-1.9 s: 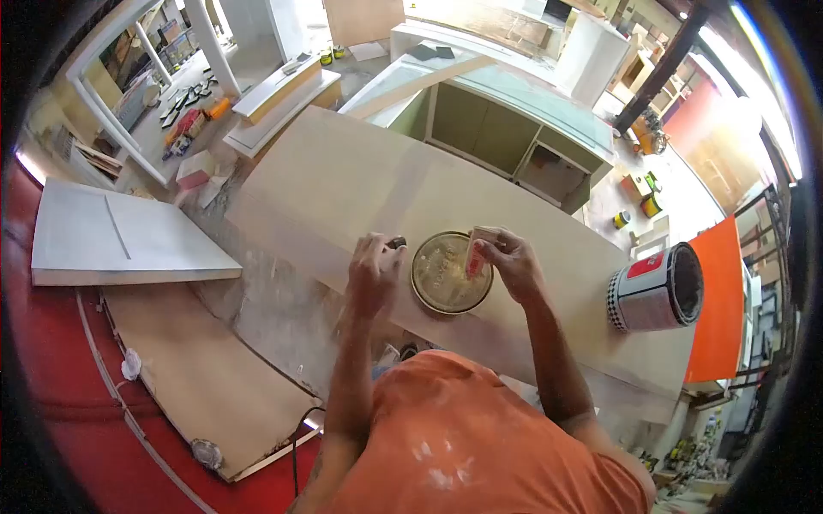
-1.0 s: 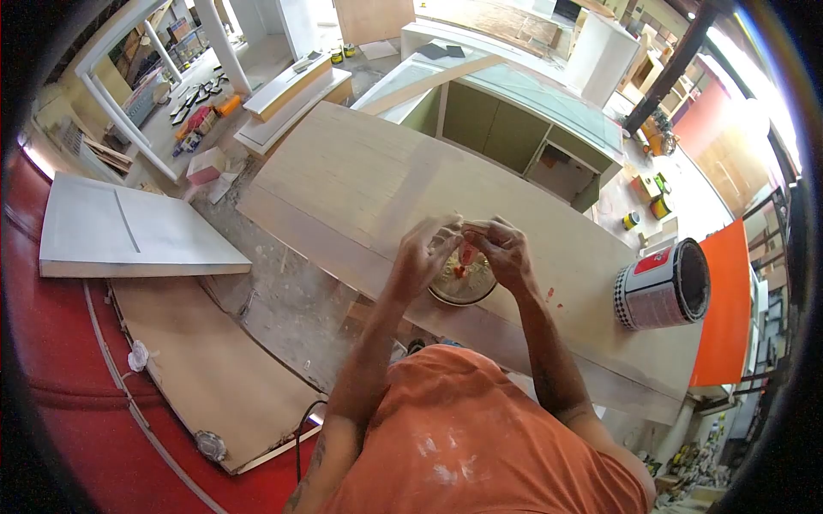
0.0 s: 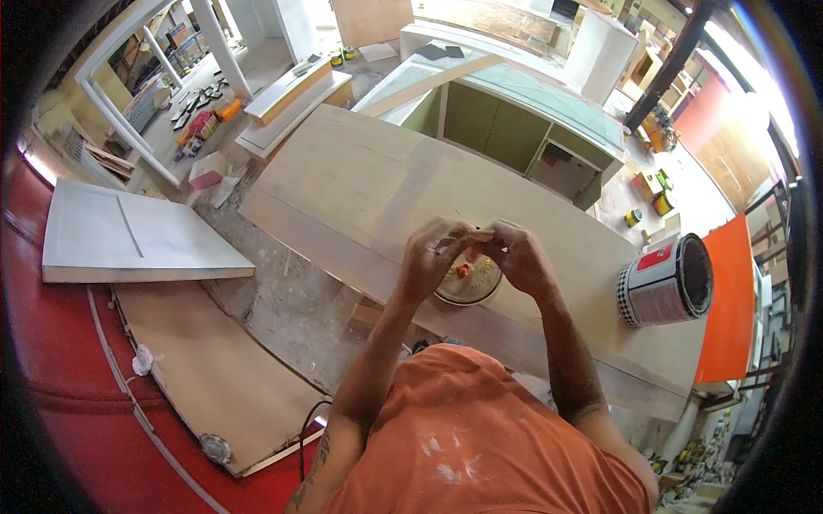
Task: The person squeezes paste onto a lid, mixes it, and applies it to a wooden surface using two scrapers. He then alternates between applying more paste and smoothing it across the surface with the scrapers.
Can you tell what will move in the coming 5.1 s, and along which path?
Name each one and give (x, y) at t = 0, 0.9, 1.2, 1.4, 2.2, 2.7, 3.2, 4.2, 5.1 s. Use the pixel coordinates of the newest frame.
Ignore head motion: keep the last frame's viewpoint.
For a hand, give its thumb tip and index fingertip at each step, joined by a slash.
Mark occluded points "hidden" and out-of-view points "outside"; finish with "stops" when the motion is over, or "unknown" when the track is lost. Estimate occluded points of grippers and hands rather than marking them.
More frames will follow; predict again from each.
white and red paste tube: (475, 245) (476, 244) (473, 248) (473, 248) (476, 248) (477, 249) (470, 248) (499, 232) (506, 245)
left hand: (469, 238)/(469, 230) (470, 241)/(465, 243) (465, 243)/(461, 241) (464, 248)/(463, 241) (464, 252)/(461, 250) (464, 251)/(460, 249) (460, 244)/(460, 243) (421, 250)/(428, 231) (468, 262)/(465, 241)

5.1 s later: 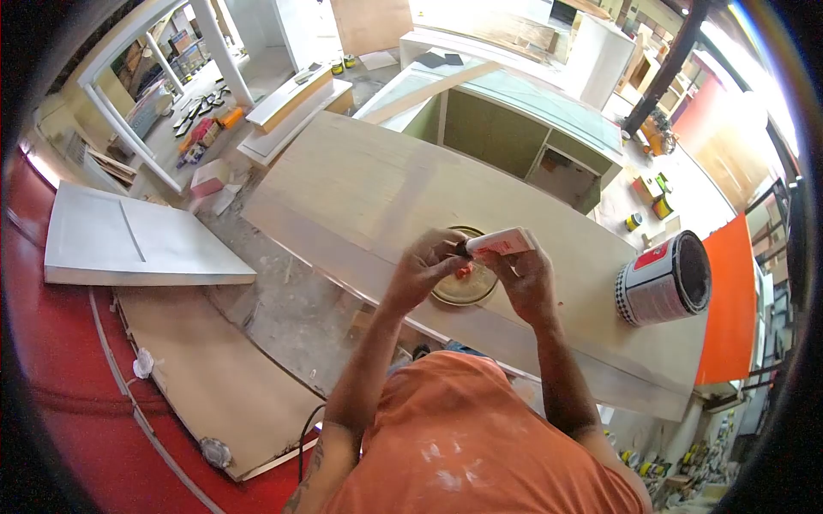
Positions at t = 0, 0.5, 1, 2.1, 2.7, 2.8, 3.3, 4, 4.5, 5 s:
white and red paste tube: (500, 243) (517, 261) (516, 273) (496, 297) (513, 292) (506, 279) (375, 166) stops
small black tube cap: (462, 248) (489, 263) (488, 280) hidden (485, 299) (471, 278) (352, 176) stops
flat metal scraper: hidden hidden hidden hidden hidden hidden hidden (650, 429) (594, 372) (586, 403)
left hand: (463, 261)/(461, 240) (486, 293)/(491, 274) (484, 297)/(486, 291) (457, 328)/(481, 317) (480, 310)/(489, 297) (474, 287)/(474, 272) (363, 179)/(354, 174) (554, 370)/(560, 370) (485, 448)/(482, 442) (490, 442)/(483, 440)
right hand: (484, 256)/(486, 244) (521, 262)/(509, 262) (521, 270)/(505, 273) (505, 287)/(488, 302) (524, 283)/(503, 295) (524, 293)/(505, 299) (626, 346)/(620, 347) (628, 415)/(627, 414) (581, 375)/(595, 377) (582, 384)/(586, 382)

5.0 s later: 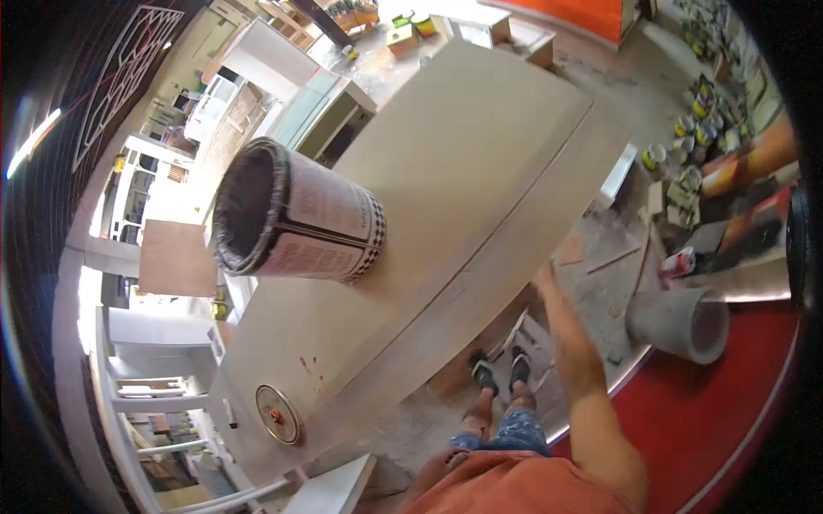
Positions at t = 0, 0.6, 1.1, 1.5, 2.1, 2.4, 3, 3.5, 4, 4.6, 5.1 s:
flat metal scraper: hidden hidden hidden hidden (424, 445) (321, 454) (271, 450) (285, 455) (286, 463) outside outside
flat metal scraper: (534, 281) (560, 371) (571, 386) (550, 402) (440, 430) (326, 446) (321, 443) (310, 418) (289, 469) (239, 420) outside
left hand: (466, 455)/(467, 453) (439, 439)/(418, 414) (434, 408)/(398, 373) (431, 427)/(407, 392) (390, 474)/(398, 460) (316, 453)/(331, 454) (253, 452)/(257, 444) (275, 461)/(274, 450) (289, 479)/(294, 464) outside/(279, 511) outside
right hand: (525, 253)/(527, 244) (579, 371)/(575, 357) (592, 387)/(597, 378) (570, 404)/(574, 394) (445, 454)/(451, 436) (324, 477)/(347, 449) (304, 466)/(313, 424) (301, 430)/(303, 404) (285, 462)/(291, 453) (263, 451)/(255, 435) outside

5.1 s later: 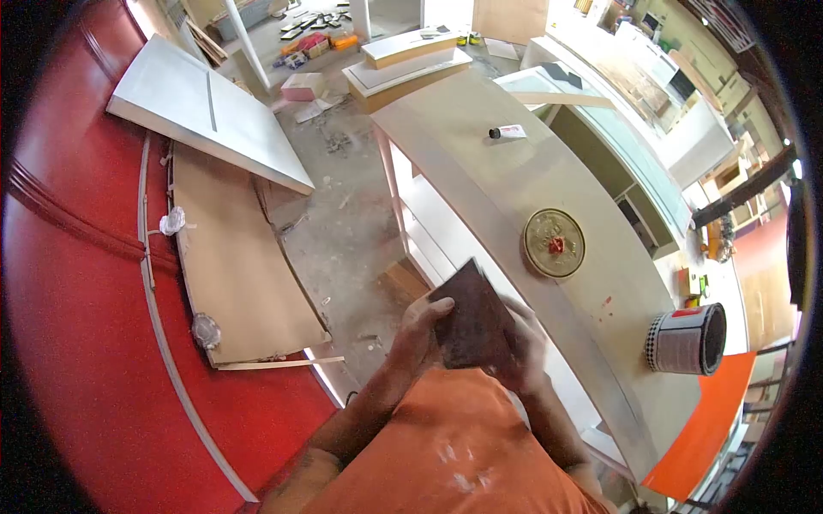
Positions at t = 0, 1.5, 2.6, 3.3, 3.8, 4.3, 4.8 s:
flat metal scraper: (471, 317) (406, 331) (417, 398) (400, 423) (402, 429) (423, 434) (448, 439)
flat metal scraper: (499, 337) (441, 344) (432, 351) (424, 427) (484, 439) (467, 474) (465, 474)
left hand: (440, 298)/(459, 287) (386, 318)/(394, 321) (410, 399)/(408, 401) (389, 423)/(391, 417) (396, 426)/(401, 426) (418, 434)/(420, 429) (449, 435)/(447, 432)
right hand: (493, 331)/(495, 304) (447, 318)/(428, 326) (441, 353)/(440, 365) (432, 429)/(431, 426) (483, 438)/(481, 436) (468, 474)/(466, 474) (466, 477)/(464, 476)

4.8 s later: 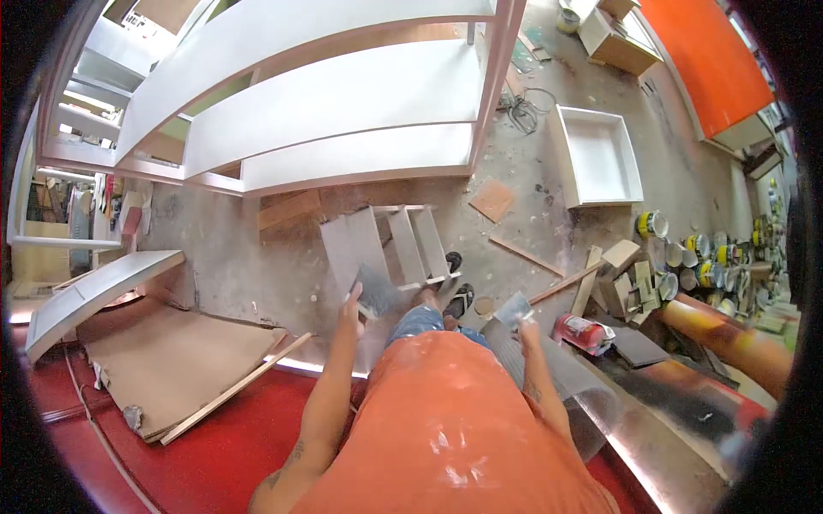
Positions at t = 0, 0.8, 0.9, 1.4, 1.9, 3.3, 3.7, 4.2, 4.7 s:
flat metal scraper: (375, 290) (319, 327) (304, 327) (261, 312) (256, 307) (275, 250) (274, 243) (295, 244) (295, 218)
flat metal scraper: (513, 311) (480, 322) (468, 334) (352, 314) (414, 359) (369, 341) (389, 340) (361, 364) (372, 368)
left hand: (357, 283)/(363, 283) (300, 324)/(307, 322) (288, 326)/(296, 323) (248, 303)/(255, 304) (243, 300)/(253, 300) (270, 238)/(278, 245) (269, 231)/(277, 232) (284, 230)/(295, 234) (286, 207)/(300, 205)
right hand: (517, 314)/(516, 315) (484, 325)/(486, 331) (472, 336)/(475, 341) (354, 317)/(363, 323) (413, 359)/(414, 360) (368, 345)/(364, 347) (385, 340)/(391, 345) (360, 365)/(358, 366) (376, 368)/(386, 367)

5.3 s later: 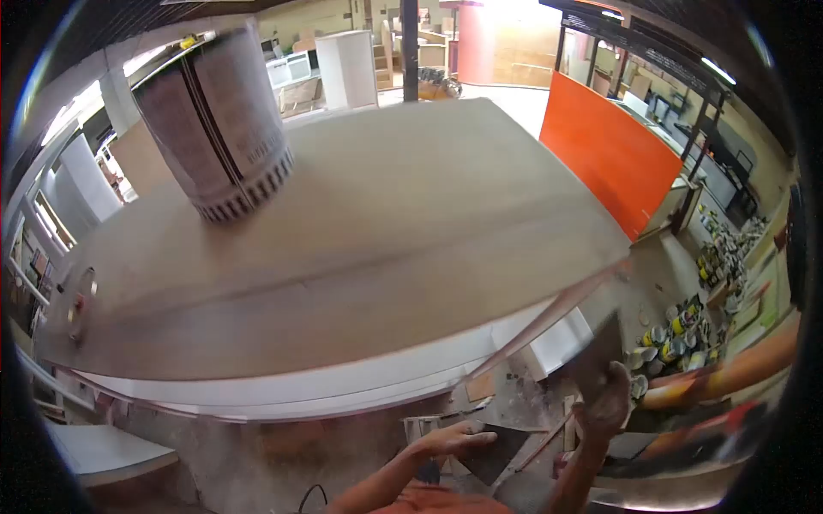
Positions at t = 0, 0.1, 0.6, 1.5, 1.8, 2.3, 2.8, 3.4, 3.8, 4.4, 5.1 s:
round metal can lid: (81, 305) (81, 305) (81, 305) (95, 312) (91, 324) (436, 192) (452, 148) stops
flat metal scraper: (495, 450) (505, 454) (109, 366) (106, 360) (100, 397) (413, 274) (451, 307) (371, 257) (273, 318) hidden hidden
flat metal scraper: (597, 357) (634, 351) (602, 155) (593, 101) (575, 123) (623, 123) (571, 135) (506, 62) (423, 129) hidden outside
left hand: (493, 435)/(479, 448) (501, 437)/(485, 451) (70, 359)/(93, 345) (83, 342)/(89, 354) (80, 365)/(86, 369) (357, 179)/(351, 203) (371, 209)/(394, 257) (290, 264)/(348, 238) (214, 322)/(251, 293) unknown
right hand: (571, 399)/(610, 365) (619, 389)/(642, 353) (632, 148)/(608, 131) (545, 76)/(556, 102) (498, 86)/(520, 125) (597, 81)/(574, 92) (588, 115)/(580, 120) (542, 70)/(512, 78) (502, 75)/(403, 159) (103, 478)/(133, 513) outside

